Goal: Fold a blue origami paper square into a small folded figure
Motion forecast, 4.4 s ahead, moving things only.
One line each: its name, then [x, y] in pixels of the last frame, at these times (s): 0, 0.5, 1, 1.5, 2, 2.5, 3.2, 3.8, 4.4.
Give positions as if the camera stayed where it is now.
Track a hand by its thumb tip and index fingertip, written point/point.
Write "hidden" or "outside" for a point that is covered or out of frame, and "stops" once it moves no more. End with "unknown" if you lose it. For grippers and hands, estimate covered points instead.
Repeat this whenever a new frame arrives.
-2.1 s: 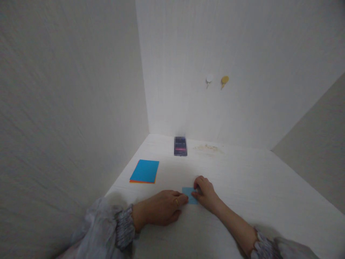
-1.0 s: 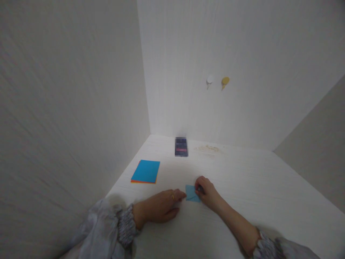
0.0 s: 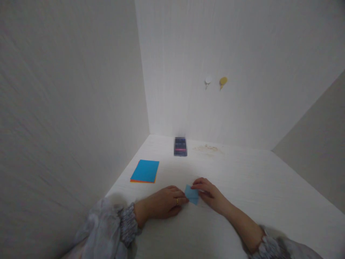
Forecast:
left hand: [182, 209]/[191, 204] [184, 203]/[186, 197] [184, 200]/[185, 193] [184, 204]/[186, 195] [185, 197]/[183, 197] [183, 193]/[184, 192] [183, 202]/[188, 197] stops
right hand: [201, 192]/[192, 189] [194, 220]/[188, 201] [189, 225]/[185, 203] [187, 218]/[185, 197] [190, 226]/[187, 203] [190, 226]/[187, 204] [197, 194]/[196, 190] [196, 195]/[195, 191] [196, 194]/[197, 193]

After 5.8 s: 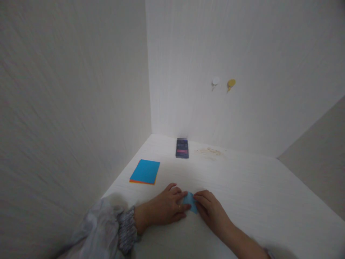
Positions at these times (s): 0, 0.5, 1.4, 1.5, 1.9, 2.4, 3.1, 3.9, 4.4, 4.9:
right hand: [198, 203]/[192, 199] [198, 206]/[190, 201] [195, 210]/[188, 207] [195, 210]/[188, 206] [195, 209]/[188, 207] [195, 210]/[188, 208] [198, 214]/[189, 208] [199, 215]/[190, 212] stops

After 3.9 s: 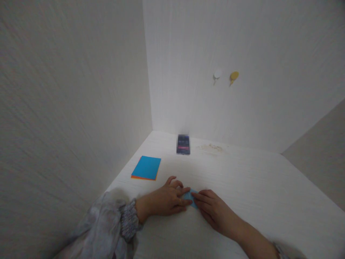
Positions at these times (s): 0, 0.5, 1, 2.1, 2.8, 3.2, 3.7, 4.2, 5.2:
right hand: [200, 208]/[191, 206] [201, 208]/[191, 204] [200, 208]/[192, 205] [201, 209]/[191, 205] [202, 210]/[192, 206] [202, 210]/[192, 207] [202, 211]/[194, 208] [203, 211]/[193, 207] [210, 214]/[198, 205]

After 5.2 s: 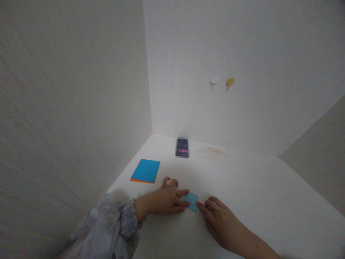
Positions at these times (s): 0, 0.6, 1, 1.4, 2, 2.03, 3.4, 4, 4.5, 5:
left hand: [184, 211]/[191, 207] [184, 211]/[191, 207] [184, 210]/[192, 206] [187, 207]/[193, 199] [186, 205]/[192, 199] [186, 205]/[192, 199] [190, 194]/[185, 188] [189, 191]/[187, 187] stops
right hand: [208, 217]/[196, 208] [202, 219]/[192, 211] [201, 219]/[192, 215] [205, 216]/[192, 209] [206, 216]/[194, 203] [206, 216]/[195, 204] [196, 216]/[186, 207] [197, 215]/[188, 207] [198, 215]/[187, 207] [199, 214]/[187, 204]

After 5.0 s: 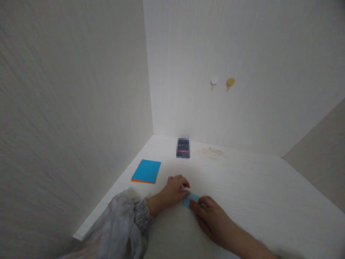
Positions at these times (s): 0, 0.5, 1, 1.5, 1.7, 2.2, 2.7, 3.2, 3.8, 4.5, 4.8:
left hand: [189, 192]/[190, 188] [194, 203]/[193, 198] [194, 204]/[194, 198] [195, 206]/[195, 198] [195, 203]/[196, 198] [194, 203]/[197, 198] [194, 202]/[197, 198] [191, 203]/[197, 199] [192, 199]/[196, 198] [192, 207]/[193, 197] [191, 207]/[195, 189]
right hand: [200, 215]/[189, 205] [199, 218]/[192, 203] [200, 214]/[195, 211] [199, 212]/[198, 213] [198, 210]/[196, 212] [198, 212]/[196, 211] [198, 207]/[195, 208] [198, 206]/[195, 205] [196, 200]/[197, 202] stops

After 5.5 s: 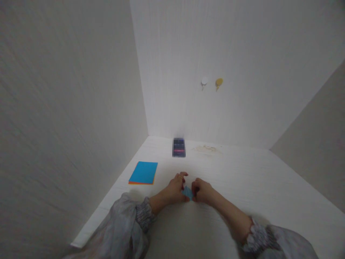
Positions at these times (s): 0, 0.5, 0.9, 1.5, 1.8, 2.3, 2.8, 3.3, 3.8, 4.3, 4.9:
left hand: [188, 201]/[188, 175] [192, 202]/[187, 174] [188, 204]/[187, 174] [191, 203]/[187, 173] [187, 203]/[187, 174] [188, 202]/[187, 175] [189, 204]/[190, 188] [189, 201]/[190, 192] [189, 207]/[191, 189] stops
right hand: [194, 199]/[194, 194] [196, 197]/[196, 193] [195, 199]/[196, 193] [195, 197]/[195, 192] [196, 200]/[196, 194] [191, 196]/[193, 192] [194, 202]/[191, 195] [197, 210]/[191, 209] [191, 207]/[190, 199] [197, 200]/[190, 195] [197, 197]/[192, 194]

